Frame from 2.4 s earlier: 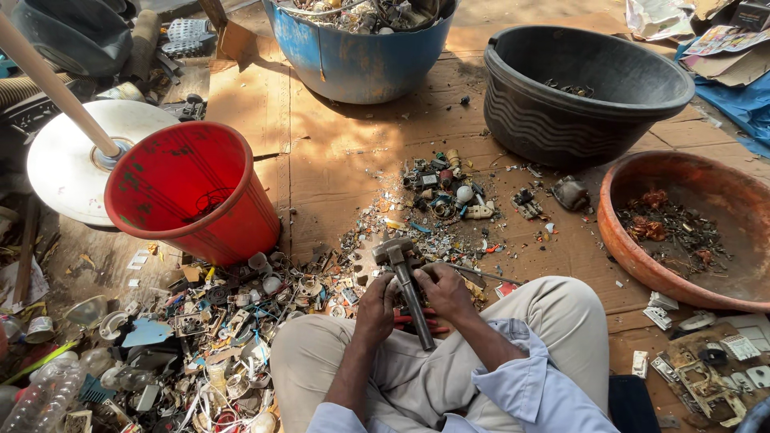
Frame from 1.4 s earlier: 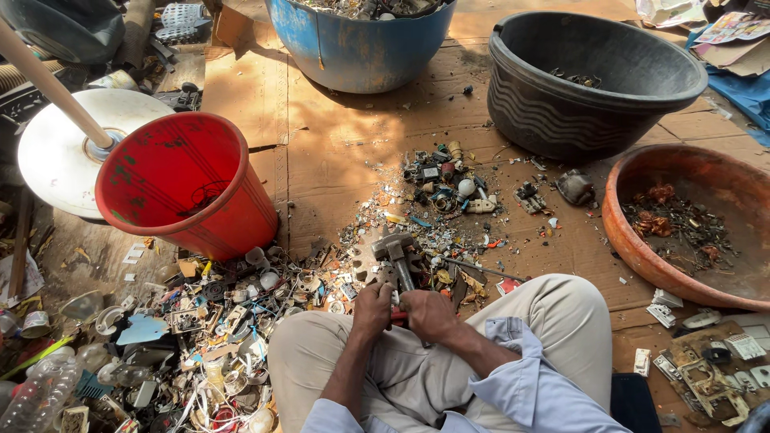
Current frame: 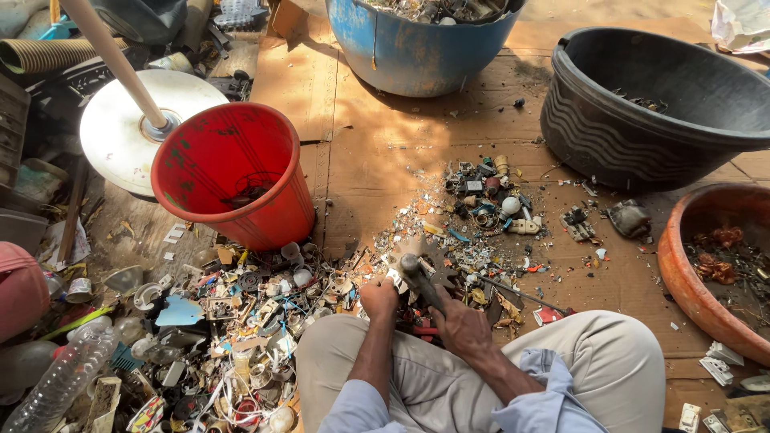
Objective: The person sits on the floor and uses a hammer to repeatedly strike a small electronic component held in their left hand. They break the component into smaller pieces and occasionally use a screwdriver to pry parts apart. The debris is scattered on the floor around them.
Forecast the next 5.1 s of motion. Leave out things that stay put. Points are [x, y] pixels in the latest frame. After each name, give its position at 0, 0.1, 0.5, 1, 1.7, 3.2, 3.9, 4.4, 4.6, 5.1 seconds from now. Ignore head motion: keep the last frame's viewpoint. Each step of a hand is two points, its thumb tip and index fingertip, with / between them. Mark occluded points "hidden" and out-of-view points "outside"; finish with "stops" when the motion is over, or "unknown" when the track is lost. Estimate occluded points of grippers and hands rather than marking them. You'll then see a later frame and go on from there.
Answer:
metal hammer with dark handle: [425, 286] [425, 283] [455, 299] [443, 305] [451, 307] [447, 298] [447, 298] [444, 304] [441, 301] [431, 273]
small dark and white electronic component: [393, 279] [393, 280] [391, 281] [389, 293] [382, 287] [376, 271] [394, 255] [393, 267] [400, 271] [397, 263]
left hand: [389, 278]/[391, 283] [388, 279]/[390, 285] [380, 281]/[387, 278] [386, 282]/[388, 276] [379, 271]/[381, 267] [366, 251]/[373, 251] [405, 254]/[402, 242] [394, 265]/[389, 256] [395, 273]/[401, 265] [397, 271]/[386, 238]
right hand: [431, 310]/[439, 283] [430, 307]/[438, 279] [448, 294]/[446, 292] [435, 305]/[442, 302] [440, 358]/[437, 354] [466, 249]/[464, 245] [459, 224]/[453, 227] [437, 292]/[444, 293] [436, 285]/[427, 300] [427, 288]/[434, 280]

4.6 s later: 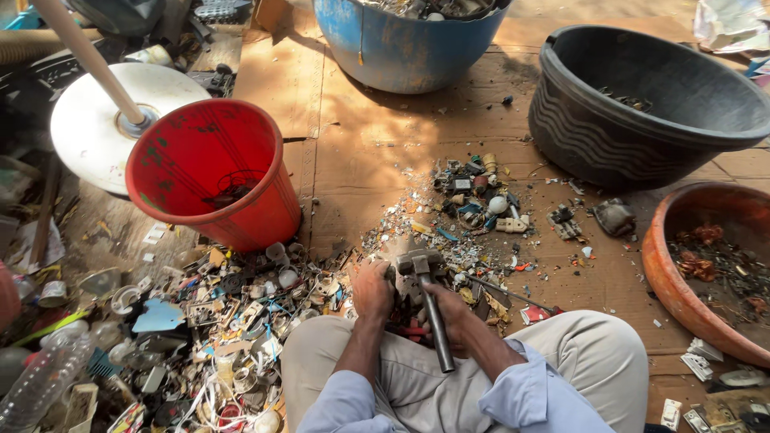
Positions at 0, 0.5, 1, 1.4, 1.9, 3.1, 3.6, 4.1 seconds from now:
metal hammer with dark handle: [431, 304] [421, 276] [417, 281] [414, 276] [418, 276] [420, 272] stops
left hand: [384, 276]/[391, 268] [386, 274]/[375, 241] [387, 270]/[381, 258] [384, 279]/[370, 238] [385, 279]/[368, 238] [391, 270]/[368, 237] [386, 274]/[367, 238] [386, 273]/[369, 251]
right hand: [426, 287]/[417, 302] [417, 292]/[424, 283] [412, 296]/[420, 285] [413, 291]/[423, 281] [415, 291]/[426, 279] [416, 286]/[427, 274] stops

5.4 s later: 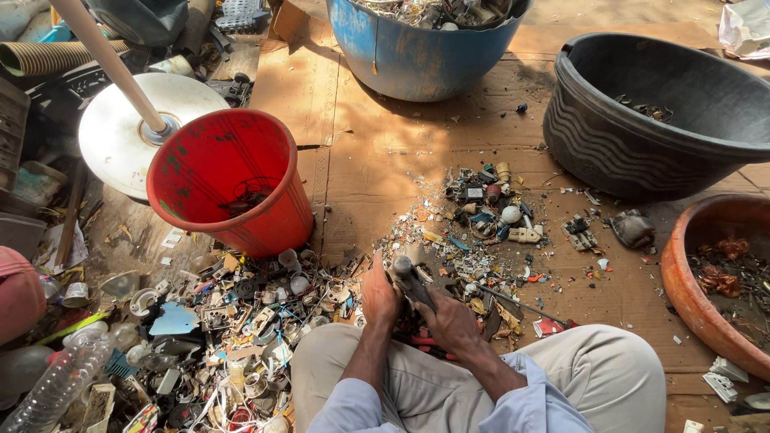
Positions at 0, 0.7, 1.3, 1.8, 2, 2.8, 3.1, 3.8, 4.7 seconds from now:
metal hammer with dark handle: [417, 289] [435, 281] [451, 313] [446, 312] [446, 312] [446, 312] [446, 312] [446, 312] [440, 275]
small dark and white electronic component: hidden [388, 278] [369, 277] [425, 295] [407, 284] hidden hidden hidden hidden
beige plastic socket block: [525, 235] [525, 235] [525, 235] [525, 235] [525, 235] [525, 235] [519, 219] [420, 293] [394, 272]
left hand: [392, 276]/[376, 249] [392, 284]/[389, 274] [361, 265]/[367, 265] [419, 292]/[422, 301] [402, 275]/[411, 284] [391, 261]/[391, 275] [392, 258]/[392, 269] [402, 277]/[406, 279] [382, 277]/[379, 283]
right hand: [419, 304]/[429, 287] [429, 297]/[436, 282] [437, 303]/[444, 311] [427, 309]/[423, 286] [464, 287]/[461, 270] [525, 227]/[523, 228] [510, 228]/[518, 217] [455, 292]/[454, 265] [438, 296]/[445, 274]

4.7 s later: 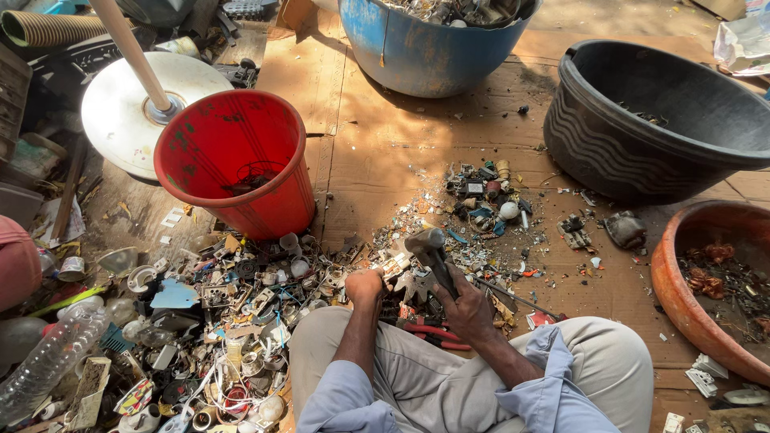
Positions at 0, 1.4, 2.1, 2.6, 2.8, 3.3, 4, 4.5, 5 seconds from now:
metal hammer with dark handle: [439, 268] [425, 280] [427, 276] [418, 282] [429, 269] [434, 274] [439, 336] stops
beige plastic socket block: [392, 266] [392, 274] [393, 274] [387, 273] [387, 269] [392, 273] [417, 288] [416, 300] [424, 298]
left hand: [380, 271]/[376, 277] [381, 272]/[376, 279] [383, 270]/[377, 278] [383, 271]/[378, 278] [383, 274]/[377, 277] [382, 269]/[376, 276] [412, 287]/[415, 281] [412, 295]/[412, 290] [425, 298]/[407, 271]
right hand: [437, 289]/[444, 269] [426, 291]/[434, 271] [428, 294]/[436, 268] [420, 298]/[424, 282] [426, 293]/[437, 264] [432, 293]/[440, 273] [440, 281]/[431, 285] [436, 290]/[431, 301] [447, 282]/[442, 296]

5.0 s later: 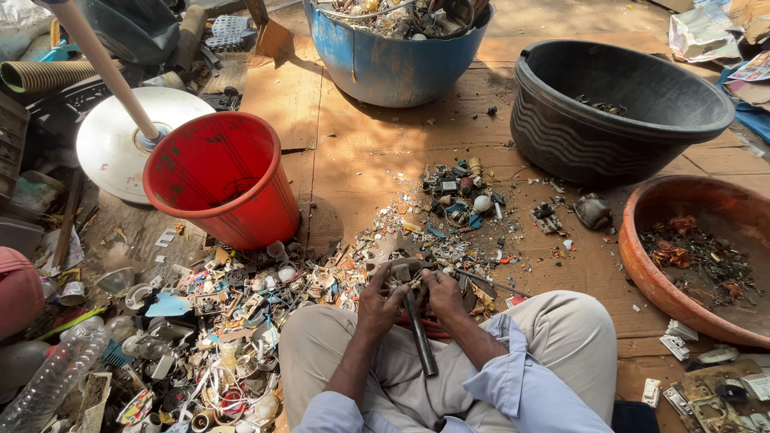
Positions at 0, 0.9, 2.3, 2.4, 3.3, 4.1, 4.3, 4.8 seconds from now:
left hand: [403, 284]/[386, 263] [378, 276]/[391, 275] [391, 284]/[396, 273] [388, 286]/[394, 272] [411, 291]/[405, 264] [392, 275]/[402, 272] [392, 276]/[400, 277] [396, 274]/[402, 268]
right hand: [425, 271]/[422, 285] [401, 303]/[392, 288] [414, 285]/[409, 287] [422, 279]/[420, 281] [419, 283]/[419, 277] [413, 283]/[409, 280] [415, 274]/[410, 277] [414, 278]/[408, 269]

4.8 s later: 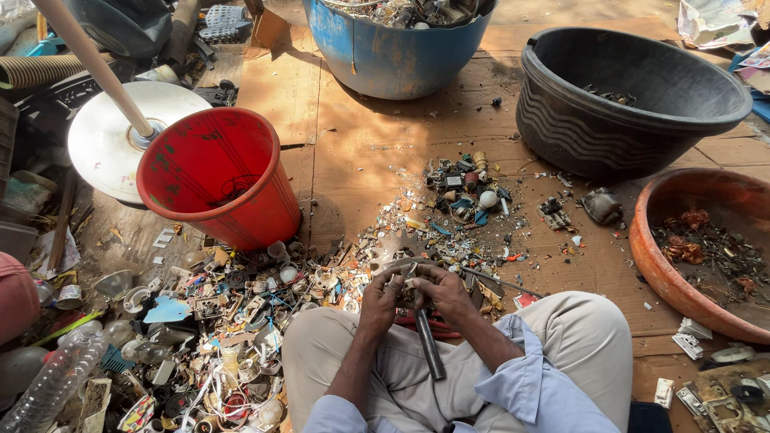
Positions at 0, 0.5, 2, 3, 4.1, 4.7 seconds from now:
beige plastic socket block: [408, 289] [402, 291] [377, 275] [380, 275] [402, 282] [405, 287]
small green-handled screwdriver: hidden hidden [492, 223] [436, 280] [417, 292] [416, 292]
left hand: [398, 275]/[404, 269] [392, 273]/[406, 294] [379, 271]/[382, 271] [365, 262]/[392, 260] [399, 271]/[410, 273] [397, 275]/[411, 281]
right hand: [417, 280]/[410, 270] [412, 289]/[409, 281] [479, 227]/[478, 226] [435, 290]/[429, 280] [419, 297]/[415, 286] [425, 309]/[415, 286]

